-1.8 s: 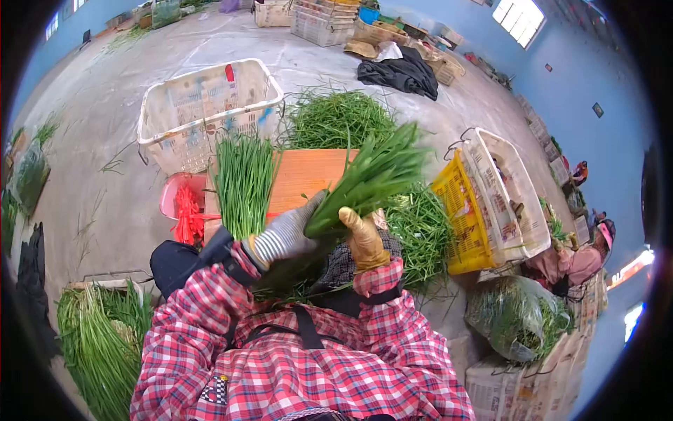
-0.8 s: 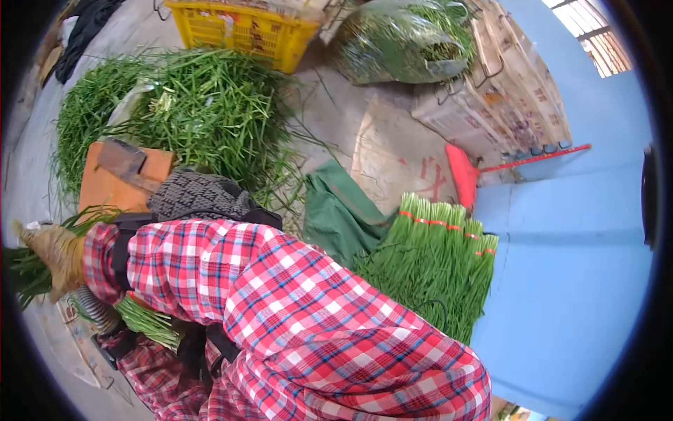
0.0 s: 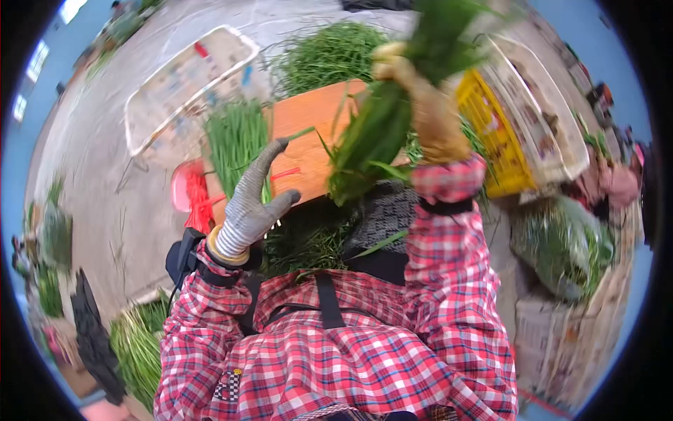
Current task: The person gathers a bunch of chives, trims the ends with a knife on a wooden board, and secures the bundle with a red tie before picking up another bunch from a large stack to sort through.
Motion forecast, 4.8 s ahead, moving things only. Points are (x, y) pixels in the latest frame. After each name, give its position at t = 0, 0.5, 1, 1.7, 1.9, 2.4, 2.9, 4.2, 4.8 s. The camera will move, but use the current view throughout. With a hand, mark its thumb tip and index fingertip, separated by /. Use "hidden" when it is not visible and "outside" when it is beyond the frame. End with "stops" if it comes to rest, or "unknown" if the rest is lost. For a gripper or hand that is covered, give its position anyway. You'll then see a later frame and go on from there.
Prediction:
bunch of green chives: (394, 105) (373, 108) (378, 112) (348, 142) (278, 196) (159, 184) (143, 182) (144, 253) (162, 258)
left hand: (295, 195)/(276, 142) (257, 248)/(241, 210) (252, 251)/(237, 217) (257, 193)/(258, 100) (242, 159)/(280, 95) (89, 117)/(119, 85) (42, 158)/(52, 141) (47, 229)/(53, 237) (180, 192)/(190, 191)
right hand: (388, 60)/(381, 61) (363, 81)/(361, 70) (386, 81)/(375, 79) (285, 74)/(282, 43) (177, 117)/(180, 52) (301, 261)/(300, 186) (429, 175)/(428, 171) (388, 181)/(382, 115) (266, 229)/(259, 219)

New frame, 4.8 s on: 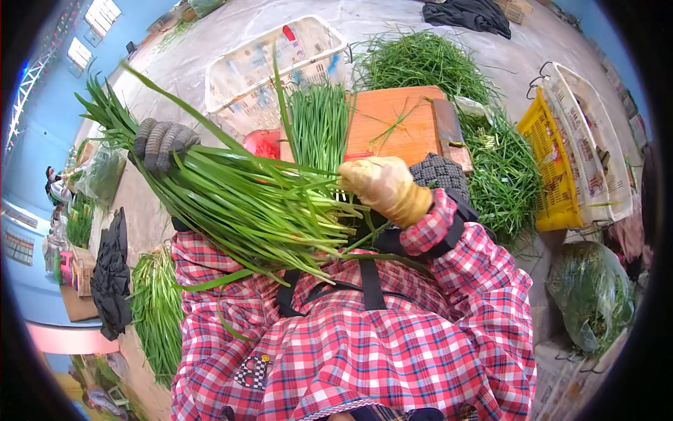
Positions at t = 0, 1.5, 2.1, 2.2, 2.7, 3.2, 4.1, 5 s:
bunch of green chives: (231, 195) (242, 185) (236, 194) (232, 199) (239, 199) (245, 194) (235, 182) (238, 186)
left hand: (268, 139)/(278, 140) (256, 141)/(269, 144) (161, 153)/(174, 150) (152, 159)/(165, 157) (238, 142)/(245, 149) (161, 152)/(174, 153) (153, 158)/(164, 156) (160, 165)/(176, 153)
right hand: (345, 186)/(342, 176) (463, 152)/(452, 153) (293, 183)/(268, 155) (277, 184)/(259, 163) (395, 170)/(385, 168) (372, 166)/(357, 166) (332, 216)/(319, 201) (470, 173)/(468, 160)

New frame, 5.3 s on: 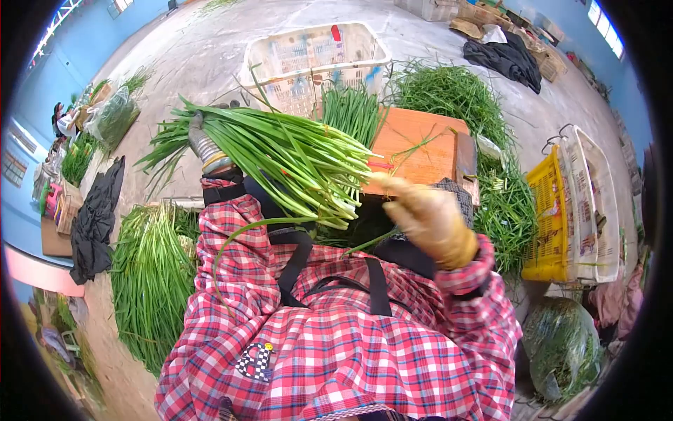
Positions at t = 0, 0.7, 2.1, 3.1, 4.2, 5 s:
right hand: (402, 202)/(393, 179) (345, 207)/(339, 196) (525, 209)/(529, 195) (361, 190)/(361, 193) (402, 207)/(403, 206) (363, 193)/(359, 179)

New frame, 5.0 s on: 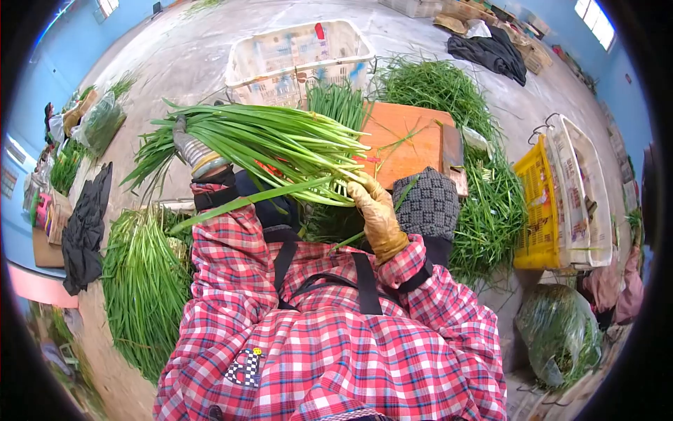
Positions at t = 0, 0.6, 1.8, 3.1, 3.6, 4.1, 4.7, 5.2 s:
bunch of green chives: (263, 142) (258, 152) (261, 146) (266, 141) (275, 128) (274, 132) (259, 152) (262, 166)
left hand: (181, 115)/(194, 107) (179, 124)/(190, 115) (175, 126)/(189, 113) (183, 116)/(202, 103) (194, 110)/(210, 100) (187, 111)/(209, 101) (172, 121)/(187, 108) (186, 110)/(205, 104)
right hand: (351, 186)/(346, 173) (396, 203)/(383, 205) (400, 236)/(390, 222) (337, 179)/(329, 201) (502, 213)/(494, 212) (312, 170)/(288, 161) (449, 221)/(447, 223) (353, 176)/(334, 158)

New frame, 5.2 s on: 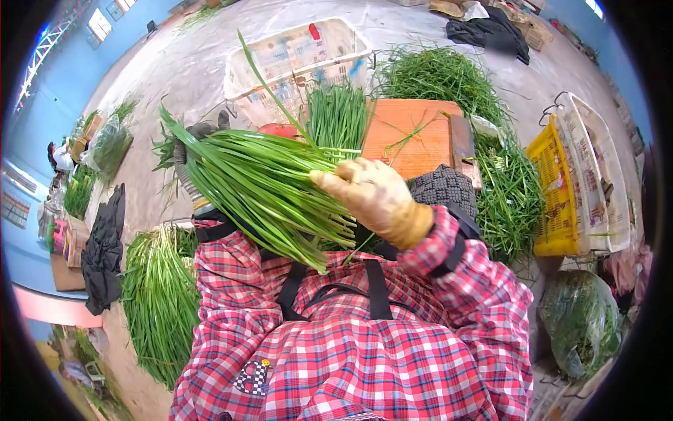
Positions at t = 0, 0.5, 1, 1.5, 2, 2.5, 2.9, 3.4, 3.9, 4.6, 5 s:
bunch of green chives: (258, 184) (257, 194) (263, 199) (266, 204) (268, 202) (262, 199) (268, 198) (267, 197) (260, 198) (252, 200) (257, 203)
left hand: (176, 139)/(192, 131) (182, 142)/(197, 136) (187, 141)/(197, 140) (177, 145)/(183, 148) (185, 146)/(194, 145) (170, 149)/(186, 143) (201, 135)/(224, 135) (239, 126)/(261, 133) (288, 141)/(293, 146) (171, 154)/(183, 148) (179, 152)/(189, 147)
right hand: (346, 189)/(323, 172) (324, 187)/(318, 181) (445, 141)/(442, 134) (398, 164)/(391, 153) (324, 176)/(318, 157) (477, 175)/(463, 168) (513, 191)/(512, 187) (382, 202)/(379, 185) (503, 198)/(506, 182) (317, 216)/(318, 202) (322, 206)/(324, 206)

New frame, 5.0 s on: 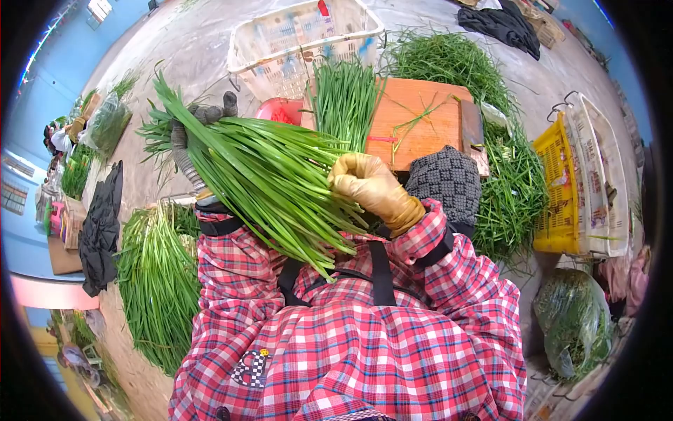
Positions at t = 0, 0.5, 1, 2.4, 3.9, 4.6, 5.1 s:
bunch of green chives: (263, 177) (266, 177) (269, 176) (261, 152) (450, 37) (523, 90) (493, 73)
left hand: (180, 122)/(192, 116) (178, 122)/(192, 114) (191, 113)/(210, 105) (209, 89)/(226, 80) (411, 112)/(409, 85) (283, 218)/(289, 216) (407, 88)/(456, 134)
right hand: (333, 182)/(335, 182) (454, 156)/(449, 159) (339, 193)/(340, 180) (521, 172)/(523, 159) (436, 18)/(441, 14) (571, 61)/(568, 61) (464, 56)/(474, 24)

